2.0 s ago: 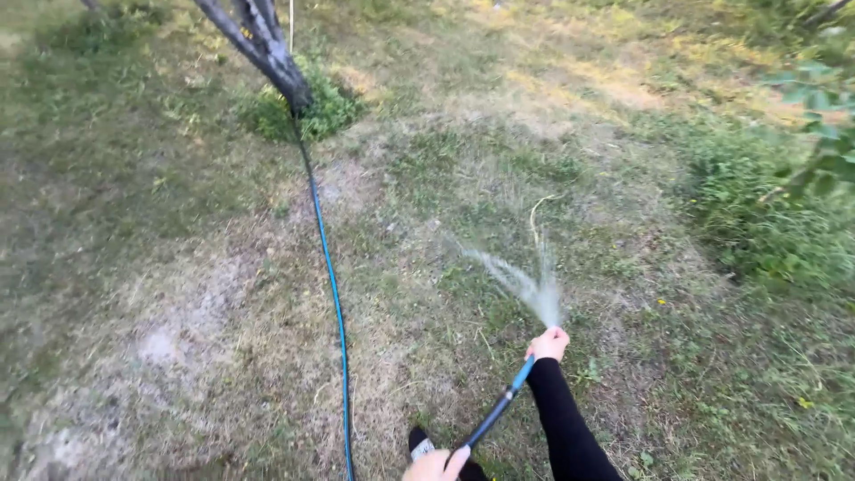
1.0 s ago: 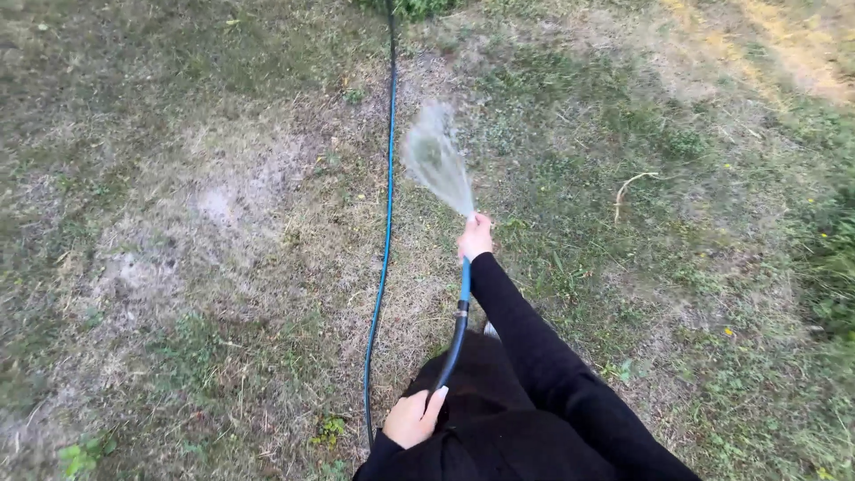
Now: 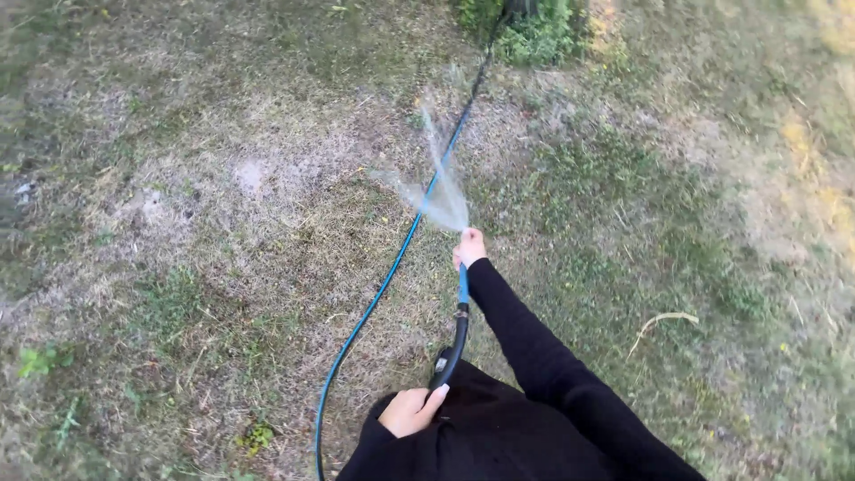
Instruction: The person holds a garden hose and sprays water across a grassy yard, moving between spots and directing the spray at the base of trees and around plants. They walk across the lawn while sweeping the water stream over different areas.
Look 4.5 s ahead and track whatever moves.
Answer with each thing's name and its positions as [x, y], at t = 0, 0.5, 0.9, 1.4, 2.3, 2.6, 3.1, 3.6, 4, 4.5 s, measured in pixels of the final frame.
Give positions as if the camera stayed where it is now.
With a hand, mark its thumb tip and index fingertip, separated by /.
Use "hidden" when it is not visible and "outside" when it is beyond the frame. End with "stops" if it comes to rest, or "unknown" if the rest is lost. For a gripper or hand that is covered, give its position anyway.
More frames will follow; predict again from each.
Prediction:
blue and black garden hose: [462, 314] [449, 295] [407, 272] [328, 224] [237, 168] [187, 141] [111, 83] [129, 40] outside outside
left hand: [445, 390]/[430, 408] [452, 368]/[441, 392] [410, 338]/[405, 365] [327, 280]/[331, 307] [244, 208]/[257, 233] [199, 162]/[219, 187] [139, 101]/[162, 123] [125, 40]/[149, 67] outside/[108, 18] outside
right hand: [470, 230]/[469, 231] [428, 218]/[425, 223] [383, 204]/[383, 206] [303, 165]/[303, 169] [196, 120]/[200, 123] [131, 112]/[135, 116] [30, 45]/[37, 51] [83, 16]/[90, 20] outside outside

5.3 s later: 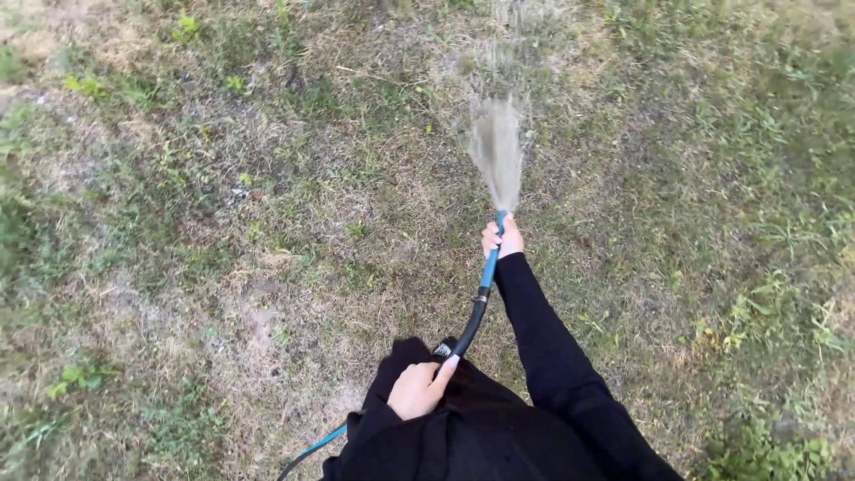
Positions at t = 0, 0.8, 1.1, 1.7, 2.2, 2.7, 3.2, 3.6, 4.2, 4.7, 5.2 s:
blue and black garden hose: [482, 298] [459, 214] [447, 176] [443, 155] [502, 115] [552, 98] [581, 75] [593, 54] [632, 23] [654, 11] outside
left hand: [452, 362]/[438, 386] [433, 259]/[424, 282] [417, 213]/[411, 234] [419, 183]/[409, 211] [485, 146]/[471, 171] [544, 124]/[527, 149] [568, 98]/[548, 122] [581, 68]/[564, 92] [621, 29]/[599, 54] [657, 15]/[639, 41] outside
right hand: [511, 212]/[499, 224] [470, 141]/[468, 143] [469, 114]/[464, 120] [463, 96]/[463, 98] [505, 55]/[510, 53] [553, 43]/[555, 39] [597, 21]/[599, 17] [605, 11]/[610, 6] outside outside outside

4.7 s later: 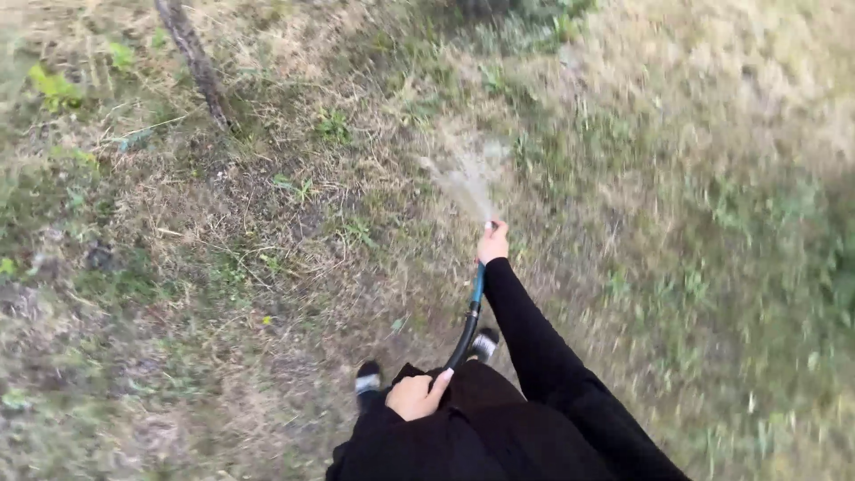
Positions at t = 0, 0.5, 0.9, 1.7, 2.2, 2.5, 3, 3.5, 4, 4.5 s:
blue and black garden hose: [474, 313] [652, 239] [584, 238] [507, 190] [459, 170] [443, 163] [512, 153] [528, 151] [666, 130] [720, 95]
left hand: [449, 372]/[431, 395] [634, 292]/[604, 323] [600, 298]/[584, 326] [531, 246]/[522, 276] [483, 216]/[483, 249] [471, 215]/[473, 245] [506, 188]/[502, 222] [537, 192]/[529, 224] [660, 160]/[636, 189] [727, 102]/[700, 126]
right hand: [492, 226]/[497, 220] [670, 155]/[673, 154] [557, 161]/[566, 152] [459, 114]/[457, 103] [410, 108]/[409, 103] [386, 93]/[384, 85] [499, 95]/[505, 85] [501, 84]/[502, 77] [672, 68]/[675, 63] [730, 50]/[734, 47]

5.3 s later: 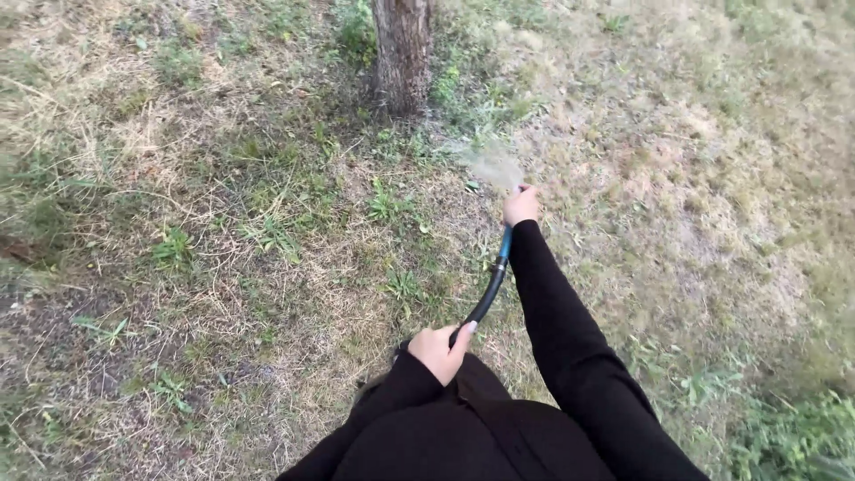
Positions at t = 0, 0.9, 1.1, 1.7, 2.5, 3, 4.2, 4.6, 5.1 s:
blue and black garden hose: [500, 267] [550, 92] [527, 143] [537, 168] [529, 180] [531, 187] [494, 213] [508, 206] [494, 228]
left hand: [472, 327]/[457, 345] [560, 151]/[554, 171] [540, 184]/[537, 209] [535, 212]/[526, 234] [536, 234]/[528, 257] [534, 239]/[524, 266] [495, 258]/[488, 282] [502, 259]/[492, 283] [494, 268]/[484, 294]
right hand: [516, 187]/[527, 183] [528, 11]/[535, 0] [512, 82]/[517, 73] [533, 94]/[537, 89] [509, 98]/[504, 98] [519, 112]/[517, 113] [483, 148]/[486, 147] [504, 129]/[505, 129] [486, 164]/[487, 165]

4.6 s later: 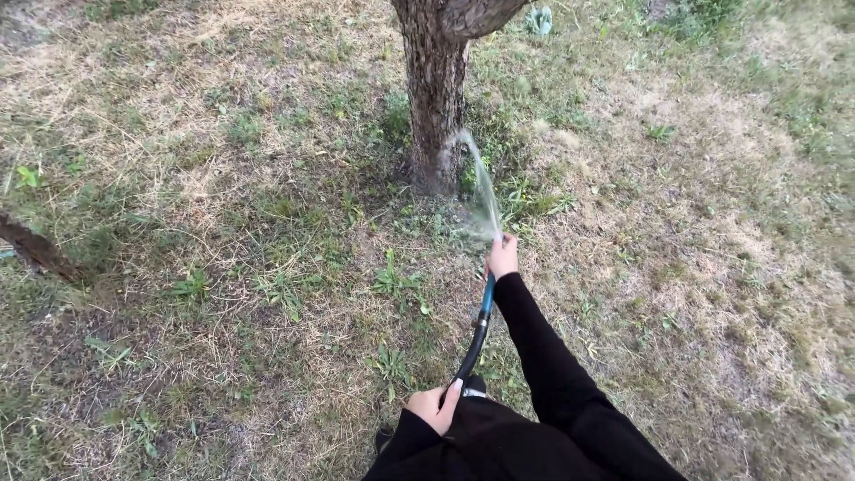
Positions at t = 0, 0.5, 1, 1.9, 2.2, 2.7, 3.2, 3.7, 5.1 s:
blue and black garden hose: [482, 322] [469, 339] [425, 346] [339, 411] [399, 416] outside outside outside outside
left hand: [457, 385]/[445, 409] [446, 394]/[434, 419] [409, 416]/[407, 437] outside outside outside outside outside outside
right hand: [496, 238]/[499, 237] [479, 266]/[482, 266] [421, 267]/[427, 263] [326, 315]/[332, 309] [405, 324]/[409, 319] [667, 470]/[668, 470] outside outside outside

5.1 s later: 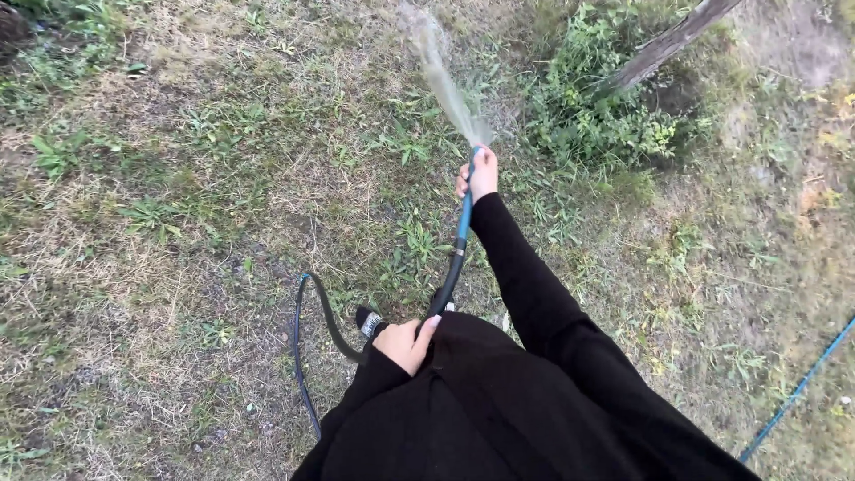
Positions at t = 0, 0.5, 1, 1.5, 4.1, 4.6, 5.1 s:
blue and black garden hose: [460, 250] [455, 227] [409, 235] [388, 233] [499, 331] [547, 363] [596, 364]
left hand: [436, 320]/[421, 341] [431, 296]/[423, 316] [409, 315]/[406, 332] [395, 320]/[399, 330] unknown
right hand: [484, 150]/[478, 146] [484, 120]/[482, 114] [394, 115]/[390, 111] [368, 118]/[369, 112] [579, 299]/[578, 302] [597, 297]/[599, 297] [636, 294]/[638, 296]

